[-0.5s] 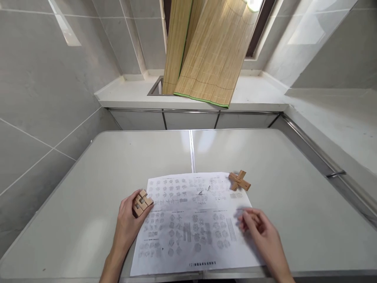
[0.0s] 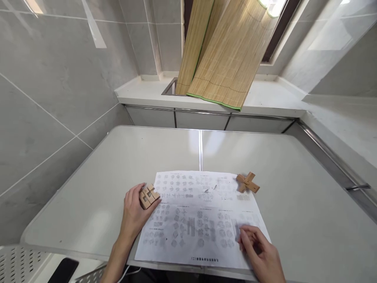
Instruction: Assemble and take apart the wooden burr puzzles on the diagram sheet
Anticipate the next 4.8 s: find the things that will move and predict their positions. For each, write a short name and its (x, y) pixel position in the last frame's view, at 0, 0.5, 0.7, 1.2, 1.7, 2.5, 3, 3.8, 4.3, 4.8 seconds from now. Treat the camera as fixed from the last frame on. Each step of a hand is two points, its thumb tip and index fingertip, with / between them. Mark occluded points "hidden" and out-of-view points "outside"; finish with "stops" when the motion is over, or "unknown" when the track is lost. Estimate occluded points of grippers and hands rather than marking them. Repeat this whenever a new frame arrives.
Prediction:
light notched wooden puzzle piece: (145, 199) (146, 202) (145, 202) (174, 220) (206, 231) (193, 227) (186, 225) (183, 239) (173, 237) (172, 230)
light notched wooden puzzle piece: (149, 196) (150, 198) (150, 198) (180, 217) (211, 228) (211, 231) (211, 231) (208, 228) (209, 234) (200, 235)
light notched wooden puzzle piece: (153, 192) (154, 194) (154, 193) (186, 214) (225, 224) (221, 222) (229, 220) (228, 225) stops
left hand: (159, 199)/(146, 185) (159, 201)/(148, 190) (158, 201)/(148, 190) (187, 226)/(182, 205) (221, 251)/(218, 211) (190, 203)/(196, 200) (189, 238)/(190, 205) (193, 258)/(186, 243) (190, 248)/(189, 240) (182, 233)/(180, 242)
right hand: (242, 234)/(241, 234) (243, 233)/(241, 232) (244, 234)/(241, 233) (241, 237)/(237, 236) (227, 238)/(219, 232) (225, 236)/(219, 226) (232, 228)/(231, 224) (207, 240)/(211, 234) (208, 246)/(210, 240) (213, 237)/(202, 226)

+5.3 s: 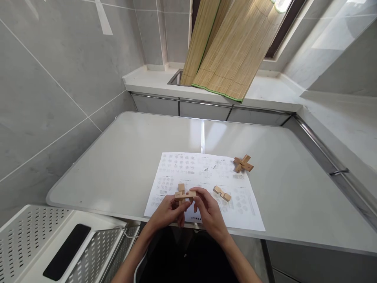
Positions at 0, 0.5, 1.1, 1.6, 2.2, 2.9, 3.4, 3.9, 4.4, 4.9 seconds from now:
light notched wooden puzzle piece: (181, 191) (182, 195) (183, 199) (187, 204) (185, 202) (187, 202) (187, 202) (188, 198) (188, 201) (190, 206)
light notched wooden puzzle piece: (222, 193) (222, 193) (222, 193) (222, 193) (222, 193) (222, 193) (222, 193) (223, 193) (202, 200) (198, 203)
left hand: (192, 203)/(190, 211) (191, 204)/(182, 219) (191, 212)/(181, 226) (191, 215)/(188, 194) (189, 213)/(188, 195) (191, 213)/(188, 196) (192, 212)/(187, 194) (192, 209)/(187, 189) (193, 212)/(189, 189) (194, 218)/(191, 194)
right hand: (196, 195)/(191, 192) (194, 198)/(188, 192) (188, 200)/(184, 190) (191, 200)/(187, 195) (190, 199)/(188, 194) (194, 198)/(191, 195) (197, 197)/(196, 193) (224, 198)/(224, 195) (207, 203)/(205, 204) (199, 205)/(201, 208)

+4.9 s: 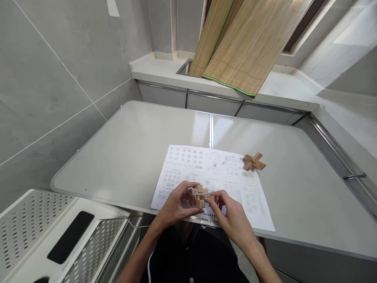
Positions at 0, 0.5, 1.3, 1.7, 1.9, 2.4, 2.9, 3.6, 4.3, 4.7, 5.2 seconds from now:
light notched wooden puzzle piece: (200, 200) (201, 202) (194, 190) (199, 194) (201, 195) (212, 184) (255, 171) (253, 173) stops
light notched wooden puzzle piece: (200, 192) (201, 198) (190, 185) (196, 193) (198, 195) (211, 186) hidden hidden hidden hidden hidden
light notched wooden puzzle piece: (206, 197) (207, 200) (197, 185) (203, 192) (205, 195) (216, 185) hidden hidden hidden hidden hidden
left hand: (203, 212)/(200, 187) (205, 219)/(203, 192) (196, 201)/(193, 180) (203, 211)/(199, 183) (204, 213)/(201, 182) (204, 208)/(201, 181) (184, 188)/(184, 177) (161, 166)/(157, 153) (160, 164)/(158, 153) (165, 165)/(159, 151) (160, 162)/(159, 151)
right hand: (209, 199)/(210, 202) (205, 203)/(206, 203) (202, 189)/(199, 186) (209, 194)/(207, 203) (210, 195)/(210, 206) (225, 189)/(219, 199) (265, 173)/(261, 183) (257, 192)/(255, 195) (245, 193)/(241, 193) stops

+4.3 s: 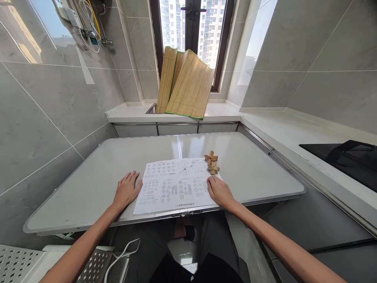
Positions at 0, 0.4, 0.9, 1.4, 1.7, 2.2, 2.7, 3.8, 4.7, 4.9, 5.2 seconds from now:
dark wooden cross puzzle: (211, 158) (211, 158) (211, 158) (211, 158) (211, 158) (211, 158) (211, 158) (189, 161) (186, 175) stops
left hand: (141, 180)/(139, 174) (145, 181)/(140, 172) (141, 179)/(140, 173) (140, 179)/(139, 172) (140, 179)/(140, 173) (138, 180)/(140, 173) (136, 181)/(140, 174) (138, 181)/(141, 175) (138, 179)/(141, 173) (147, 177)/(149, 173) (190, 188)/(184, 165)
right hand: (210, 183)/(208, 185) (210, 183)/(208, 186) (210, 183)/(208, 185) (210, 183)/(208, 186) (210, 183)/(208, 185) (210, 183)/(208, 185) (210, 184)/(209, 185) (194, 160)/(196, 167) (191, 171)/(190, 176) stops

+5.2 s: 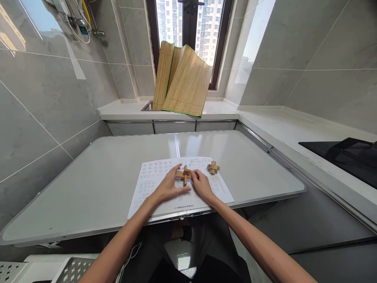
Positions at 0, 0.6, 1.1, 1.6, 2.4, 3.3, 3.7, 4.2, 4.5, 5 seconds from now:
dark wooden cross puzzle: (184, 175) (181, 176) (182, 176) (182, 175) (176, 172) (176, 169) (175, 170) (170, 170) (174, 168) (180, 166)
left hand: (189, 189)/(183, 164) (188, 183)/(183, 170) (189, 186)/(184, 170) (189, 187)/(184, 171) (172, 169)/(177, 169) (178, 172)/(181, 172) (170, 169)/(173, 167) (164, 164)/(174, 167) (173, 168)/(176, 169) (180, 173)/(181, 173)
right hand: (191, 171)/(190, 178) (186, 178)/(185, 175) (188, 176)/(186, 174) (189, 175)/(187, 173) (189, 174)/(191, 174) (178, 177)/(173, 168) (178, 176)/(170, 168) (175, 174)/(170, 168) (172, 174)/(172, 167) (177, 171)/(178, 164)

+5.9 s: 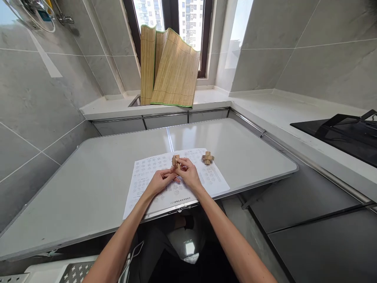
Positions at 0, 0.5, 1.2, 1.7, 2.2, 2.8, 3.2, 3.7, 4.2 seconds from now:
dark wooden cross puzzle: (176, 164) (172, 166) (179, 171) (179, 172) (179, 172) (176, 174) (175, 173) (159, 168) (145, 166)
dark slotted wooden puzzle piece: hidden hidden (168, 165) (166, 167) (166, 168) (173, 175) hidden hidden hidden
dark notched wooden puzzle piece: hidden (175, 161) (187, 165) (184, 168) (185, 169) (179, 174) hidden hidden hidden
left hand: (178, 174)/(180, 176) (177, 174)/(176, 178) (170, 172)/(167, 180) (169, 171)/(167, 179) (168, 172)/(165, 175) (183, 181)/(174, 164) (182, 177)/(178, 163) (165, 169)/(160, 160) (151, 168)/(146, 160)
right hand: (172, 168)/(173, 161) (171, 170)/(168, 165) (191, 167)/(188, 167) (190, 168)/(188, 168) (190, 169)/(187, 169) (186, 174)/(182, 174) stops

